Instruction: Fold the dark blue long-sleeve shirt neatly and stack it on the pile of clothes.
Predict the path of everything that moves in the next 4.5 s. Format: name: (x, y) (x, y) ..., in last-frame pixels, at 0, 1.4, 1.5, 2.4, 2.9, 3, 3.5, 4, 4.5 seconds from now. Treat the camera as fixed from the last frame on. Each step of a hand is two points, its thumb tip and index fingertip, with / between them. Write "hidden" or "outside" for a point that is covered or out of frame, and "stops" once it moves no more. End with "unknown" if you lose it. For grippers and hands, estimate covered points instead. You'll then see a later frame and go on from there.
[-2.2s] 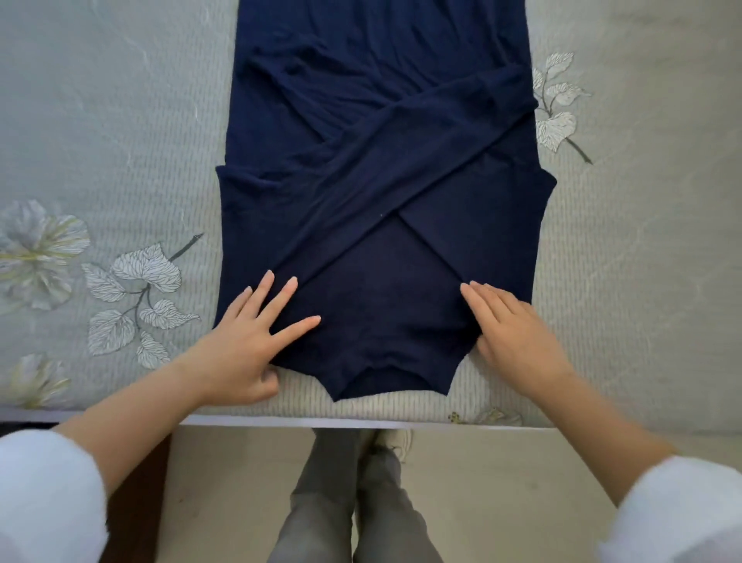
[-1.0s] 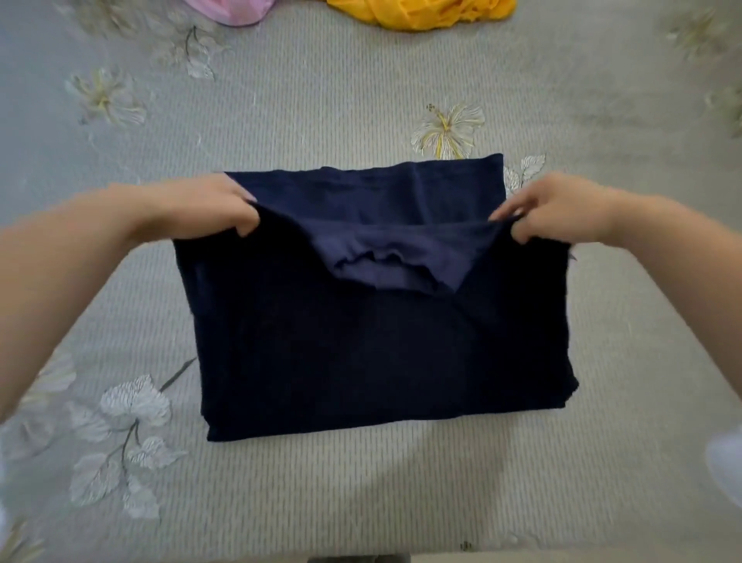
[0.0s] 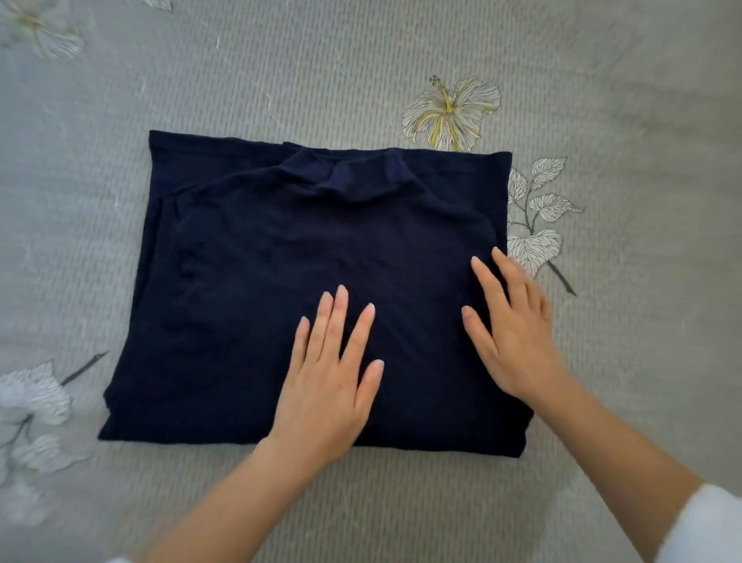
dark blue long-sleeve shirt: (325, 296) (325, 296) (291, 268) (296, 369) (308, 374) (305, 374) (388, 397) outside outside
left hand: (379, 362)/(366, 305) (139, 450)/(170, 446) (171, 430)/(199, 421) (133, 396)/(96, 357) (113, 392)/(109, 366) (100, 403)/(105, 395) outside unknown
right hand: (466, 306)/(476, 260) (283, 251)/(313, 209) (291, 259)/(332, 237) (255, 332)/(248, 280) (290, 279)/(331, 240) (291, 287)/(308, 267) outside/(563, 543) unknown

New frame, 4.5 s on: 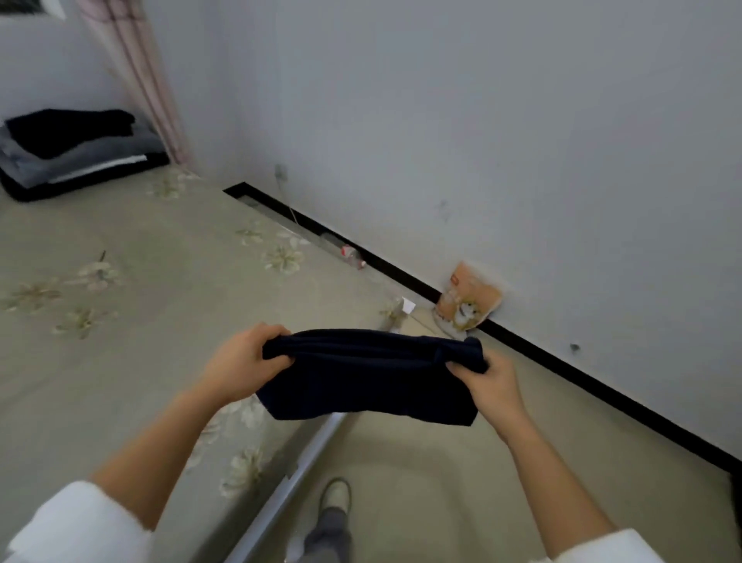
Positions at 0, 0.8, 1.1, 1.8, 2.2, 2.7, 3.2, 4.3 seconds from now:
dark blue long-sleeve shirt: (373, 374) (464, 206) (466, 181) (371, 146) (303, 112) (213, 79) (110, 53) (81, 95)
left hand: (290, 358)/(297, 348) (416, 199)/(419, 194) (421, 185)/(421, 180) (339, 156)/(337, 151) (270, 120)/(268, 114) (178, 86)/(170, 80) (58, 55)/(47, 46) (33, 117)/(22, 126)
right hand: (445, 362)/(447, 350) (502, 208)/(515, 205) (497, 184)/(511, 177) (391, 140)/(396, 139) (319, 105)/(324, 102) (229, 73)/(232, 68) (132, 48)/(134, 41) (95, 82)/(90, 78)

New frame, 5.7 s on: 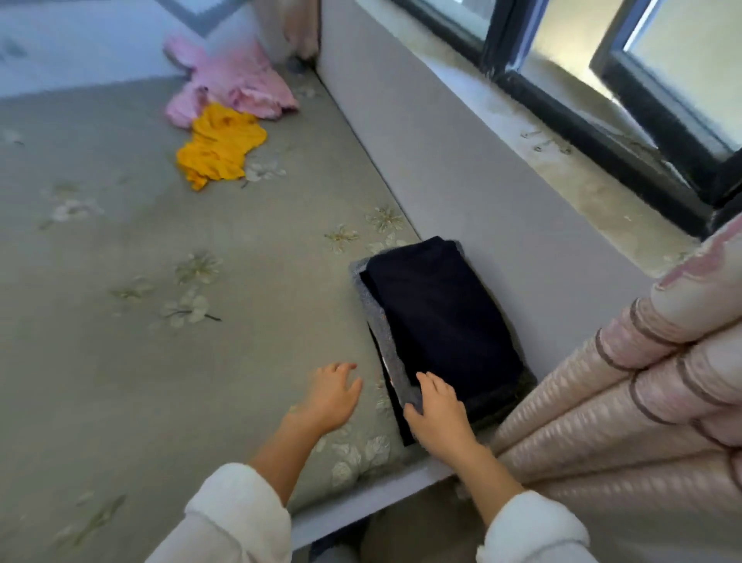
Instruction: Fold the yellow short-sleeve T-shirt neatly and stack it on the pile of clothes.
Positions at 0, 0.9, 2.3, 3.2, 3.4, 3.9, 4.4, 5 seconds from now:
left hand: (357, 375)/(352, 360) outside outside outside outside outside (33, 138)/(52, 135) (117, 152)/(134, 148)
right hand: (405, 399)/(418, 367) outside outside outside outside outside (43, 159)/(62, 168) (145, 166)/(159, 164)

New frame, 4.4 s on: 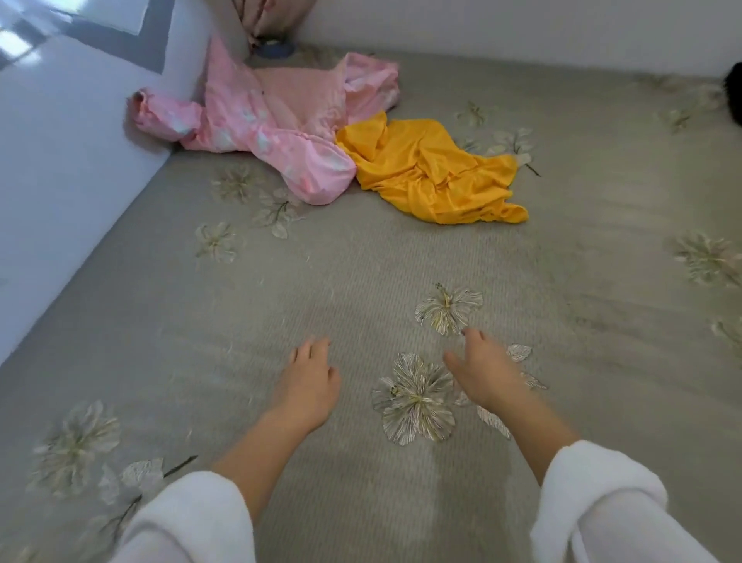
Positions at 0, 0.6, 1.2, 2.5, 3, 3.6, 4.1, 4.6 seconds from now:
yellow short-sleeve T-shirt: (429, 172) (429, 172) (411, 219) (368, 471) (337, 473) (361, 524) outside (302, 541)
left hand: (331, 363)/(322, 336) (357, 283)/(351, 262) (355, 282)/(346, 256) (251, 432)/(238, 390) (230, 444)/(218, 411) (195, 476)/(219, 499) unknown
right hand: (447, 348)/(463, 334) (424, 255)/(440, 234) (411, 274)/(415, 281) (330, 409)/(335, 381) (312, 394)/(313, 395) (426, 469)/(433, 513) unknown

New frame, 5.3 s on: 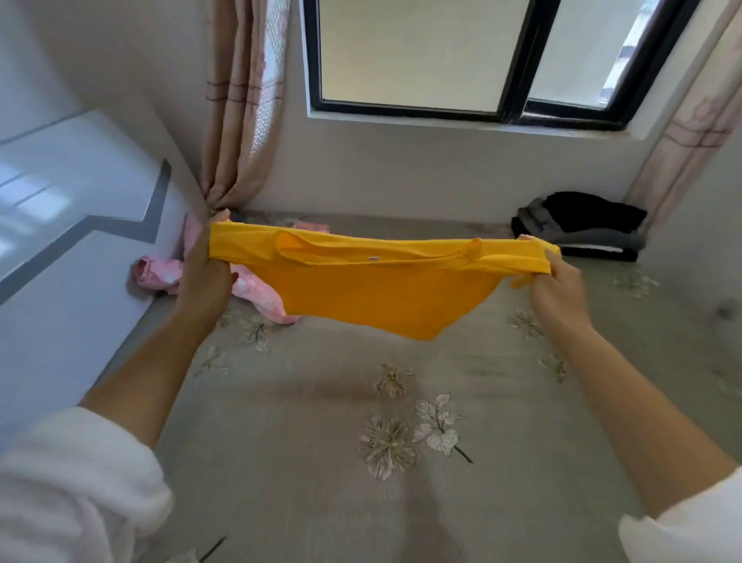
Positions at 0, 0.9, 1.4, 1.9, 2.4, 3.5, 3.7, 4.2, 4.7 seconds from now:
yellow short-sleeve T-shirt: (383, 281) (348, 458) (345, 456) (351, 458) (350, 456) (333, 458) (328, 462) (340, 464) (343, 468)
left hand: (226, 242)/(225, 218) outside outside outside outside (208, 529)/(205, 534) (202, 518)/(200, 517) outside/(277, 546) outside
right hand: (532, 257)/(516, 236) outside/(465, 562) (487, 556)/(496, 562) (506, 527)/(512, 528) (431, 535)/(420, 504) outside/(294, 537) outside/(293, 536) outside/(301, 532) outside

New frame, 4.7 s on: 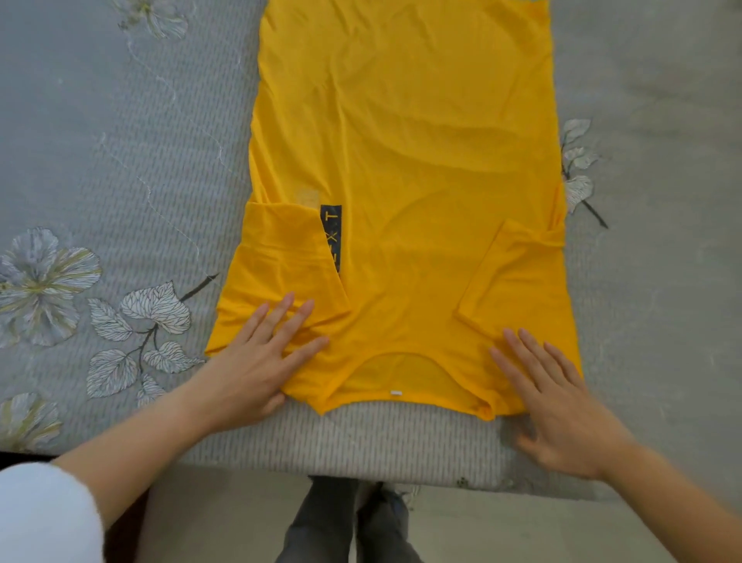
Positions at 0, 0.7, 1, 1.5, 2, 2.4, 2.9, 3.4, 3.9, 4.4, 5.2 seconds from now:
yellow short-sleeve T-shirt: (403, 203) (429, 323) (427, 296) (410, 223) (408, 229) (418, 213) (418, 213) (396, 215) (375, 211) (337, 223) (397, 330)
left hand: (277, 402)/(314, 339) (284, 469)/(290, 486) (303, 362)/(283, 374) (293, 84)/(280, 67) (351, 139)/(341, 106) (362, 281)/(333, 248) (495, 291)/(465, 256) (568, 279)/(559, 265) (437, 272)/(444, 257) (250, 349)/(259, 340) (337, 444)/(330, 446)
right hand: (517, 430)/(496, 351) (585, 476)/(595, 485) (570, 371)/(575, 372) (549, 100)/(562, 81) (498, 164)/(515, 131) (488, 281)/(489, 243) (586, 207)/(595, 191) (532, 149)/(552, 149) (455, 97)/(477, 83) (379, 140)/(396, 130) (487, 368)/(508, 387)

